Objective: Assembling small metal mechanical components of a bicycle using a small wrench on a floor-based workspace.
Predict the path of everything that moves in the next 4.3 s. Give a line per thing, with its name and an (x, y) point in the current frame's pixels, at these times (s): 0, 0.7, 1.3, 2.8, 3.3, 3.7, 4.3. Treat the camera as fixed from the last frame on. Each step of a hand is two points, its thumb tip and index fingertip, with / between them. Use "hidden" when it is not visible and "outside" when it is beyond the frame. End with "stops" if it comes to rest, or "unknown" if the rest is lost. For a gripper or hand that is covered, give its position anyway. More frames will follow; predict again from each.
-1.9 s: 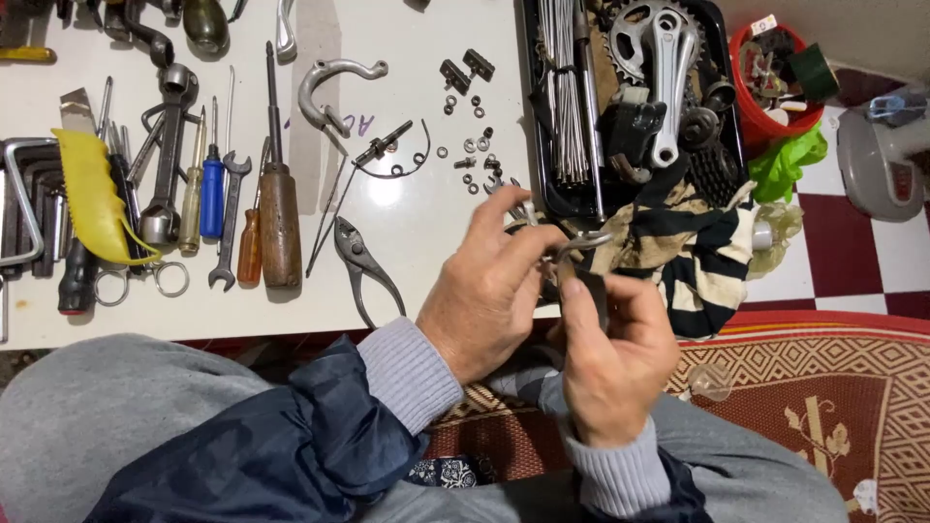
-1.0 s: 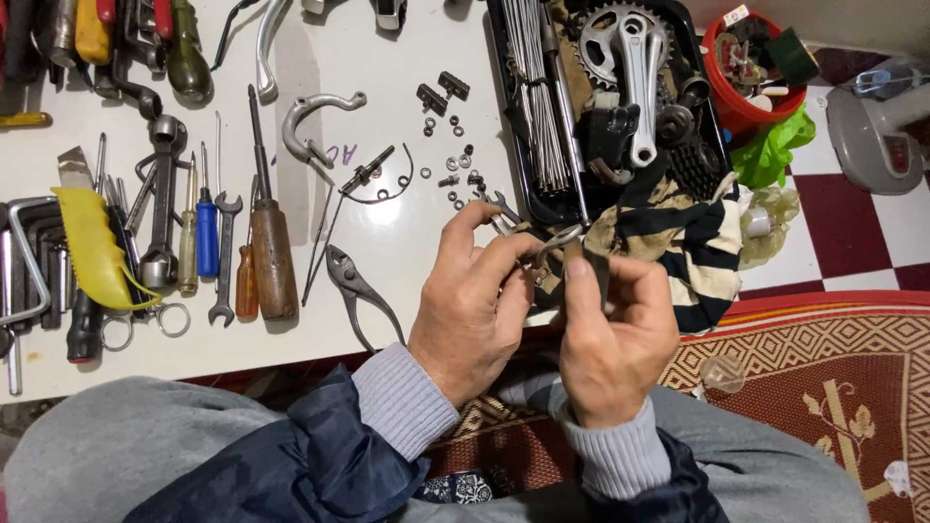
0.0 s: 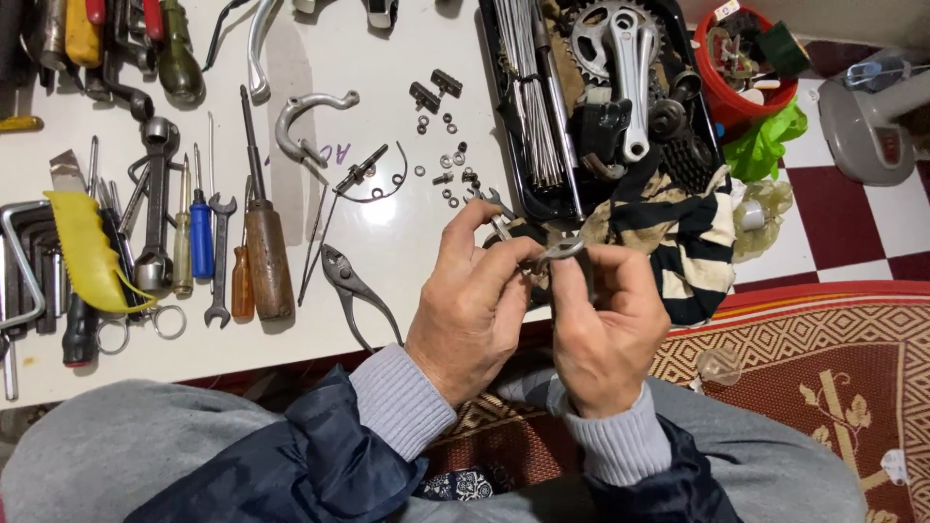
silver brake caliper arm with slotted end: (541, 254) (540, 251) (541, 249) (502, 227) (500, 222) stops
folded piece of dark sandpaper: (575, 266) (572, 265) (562, 287) (565, 262) (570, 272) (567, 279) (589, 300)
left hand: (514, 282)/(533, 245) (517, 279)/(532, 247) (515, 279)/(533, 248) (517, 267)/(522, 245) (515, 255)/(518, 237) stops
right hand: (562, 263)/(571, 260) (559, 260)/(569, 260) (550, 292)/(561, 291) (553, 266)/(558, 257) (563, 267)/(571, 259) (554, 285)/(561, 269) (581, 309)/(595, 294)

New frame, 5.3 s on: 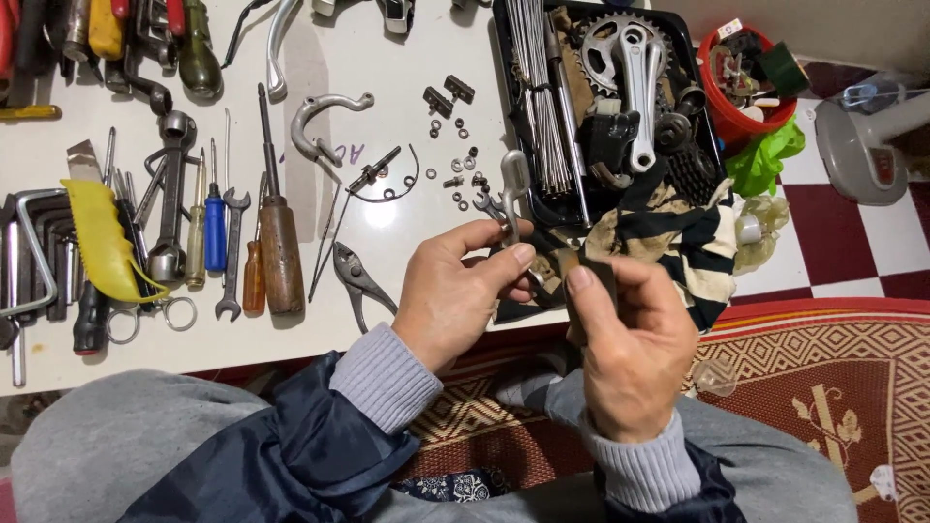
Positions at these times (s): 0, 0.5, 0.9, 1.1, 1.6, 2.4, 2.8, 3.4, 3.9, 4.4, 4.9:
silver brake caliper arm with slotted end: (511, 215) (507, 215) (497, 220) (494, 222) (496, 227) (493, 226) (496, 225) (515, 230) (524, 229) (527, 234) (537, 238)
folded piece of dark sandpaper: (589, 276) (575, 279) (578, 261) (581, 265) (574, 275) (584, 260) (587, 256) (579, 283) (582, 264) (590, 268) (580, 290)
right hand: (576, 280)/(587, 268) (569, 284)/(575, 271) (565, 266)/(576, 259) (575, 274)/(586, 263) (566, 282)/(580, 267) (578, 255)/(587, 249) (581, 258)/(594, 252) (566, 290)/(584, 277) (572, 263)/(583, 263) (575, 269)/(593, 260) (565, 292)/(580, 285)

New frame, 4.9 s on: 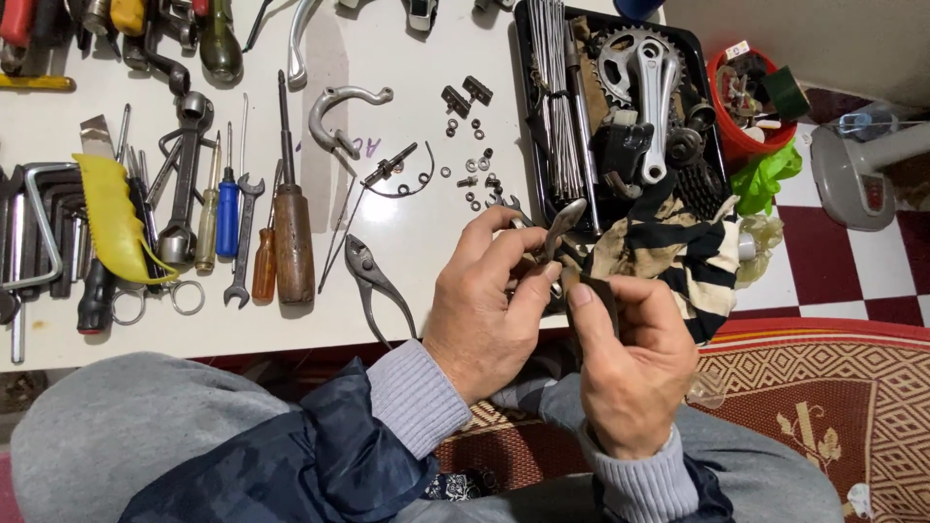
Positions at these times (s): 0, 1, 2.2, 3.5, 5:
silver brake caliper arm with slotted end: (552, 241) (559, 251) (563, 257) (570, 261) (565, 252)
folded piece of dark sandpaper: (593, 295) (609, 281) (588, 299) (605, 280) (604, 281)
left hand: (545, 276)/(541, 240) (542, 284)/(549, 247) stops
right hand: (577, 297)/(593, 290) (597, 279)/(611, 273) (574, 299)/(586, 296) (592, 277)/(604, 271) (592, 279)/(606, 282)

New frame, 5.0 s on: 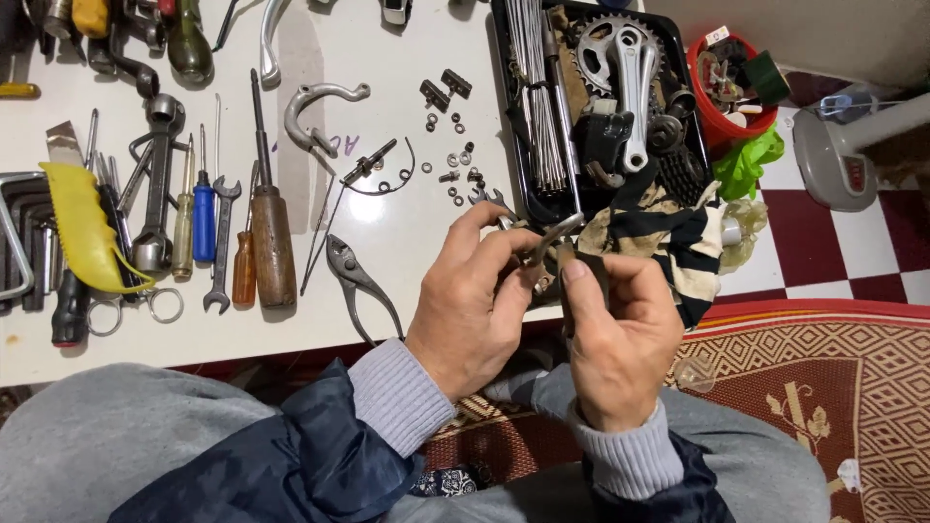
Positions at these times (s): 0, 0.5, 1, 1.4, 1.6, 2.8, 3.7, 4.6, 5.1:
folded piece of dark sandpaper: (584, 272) (570, 292) (568, 292) (568, 291) (570, 298) (583, 303) (561, 297) (569, 302) (579, 305)
right hand: (573, 270)/(586, 272) (557, 295)/(568, 289) (551, 293)/(563, 284) (552, 292)/(561, 286) (556, 302)/(564, 292) (568, 307)/(582, 301) (545, 306)/(554, 274) (548, 303)/(547, 287) (561, 306)/(565, 289)

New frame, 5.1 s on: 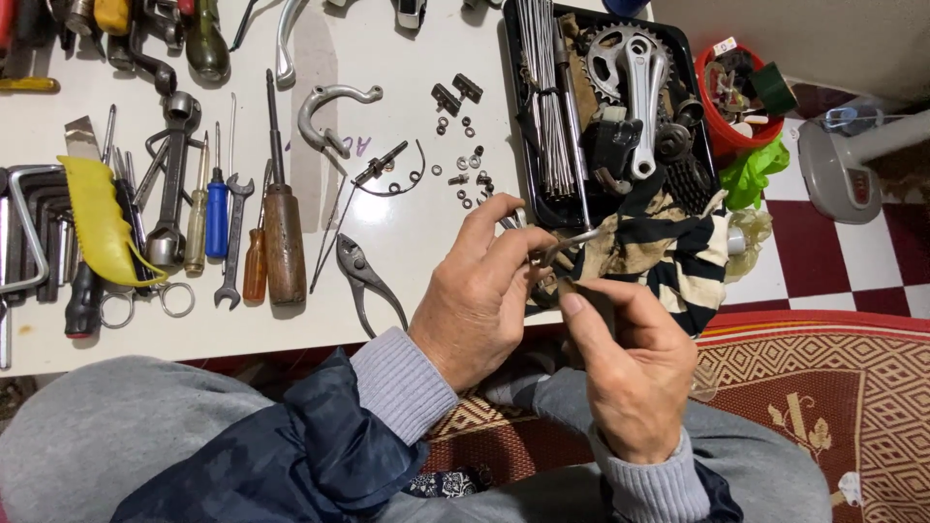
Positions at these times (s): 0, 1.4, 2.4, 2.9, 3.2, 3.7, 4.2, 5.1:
silver brake caliper arm with slotted end: (555, 247) (553, 250) (528, 244) (525, 231) (512, 208) (469, 242) (389, 134) (409, 182)
folded piece of dark sandpaper: (589, 307) (588, 290) (590, 301) (572, 280) (630, 245) (649, 221) (623, 235) (525, 246)
left hand: (520, 272)/(545, 243) (525, 267)/(540, 241) (531, 271)/(547, 234) (526, 263)/(537, 229) (473, 232)/(504, 193) (442, 209)/(447, 215) (409, 169)/(400, 131) (437, 209)/(435, 172)
right hand: (571, 307)/(575, 290) (569, 290)/(580, 287) (572, 302)/(579, 286) (556, 295)/(577, 248) (621, 266)/(641, 198) (639, 238)/(665, 185) (619, 255)/(636, 202) (528, 270)/(521, 239)

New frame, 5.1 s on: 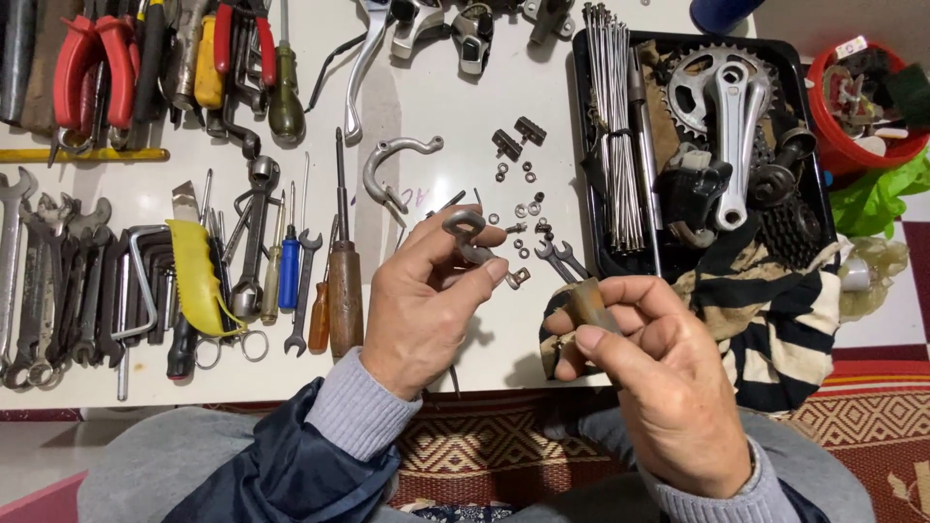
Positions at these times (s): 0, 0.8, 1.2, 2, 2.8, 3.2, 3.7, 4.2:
silver brake caliper arm with slotted end: (468, 244) (502, 274) (501, 274) (503, 280) (504, 287) (505, 288) (500, 288) (495, 283)
folded piece of dark sandpaper: (590, 309) (589, 306) (573, 305) (561, 305) (558, 316) (559, 318) (554, 318) (547, 315)
left hand: (496, 272)/(495, 232) (519, 309)/(535, 291) (528, 309)/(538, 292) (531, 315)/(529, 304) (529, 320)/(529, 322) (532, 322)/(529, 326) (532, 315)/(527, 326) (529, 309)/(526, 320)
right hand: (592, 339)/(585, 299) (588, 328)/(570, 291) (574, 330)/(561, 314) (560, 328)/(563, 307) (553, 337)/(564, 315) (553, 341)/(564, 318) (543, 345)/(556, 312) (547, 340)/(552, 308)

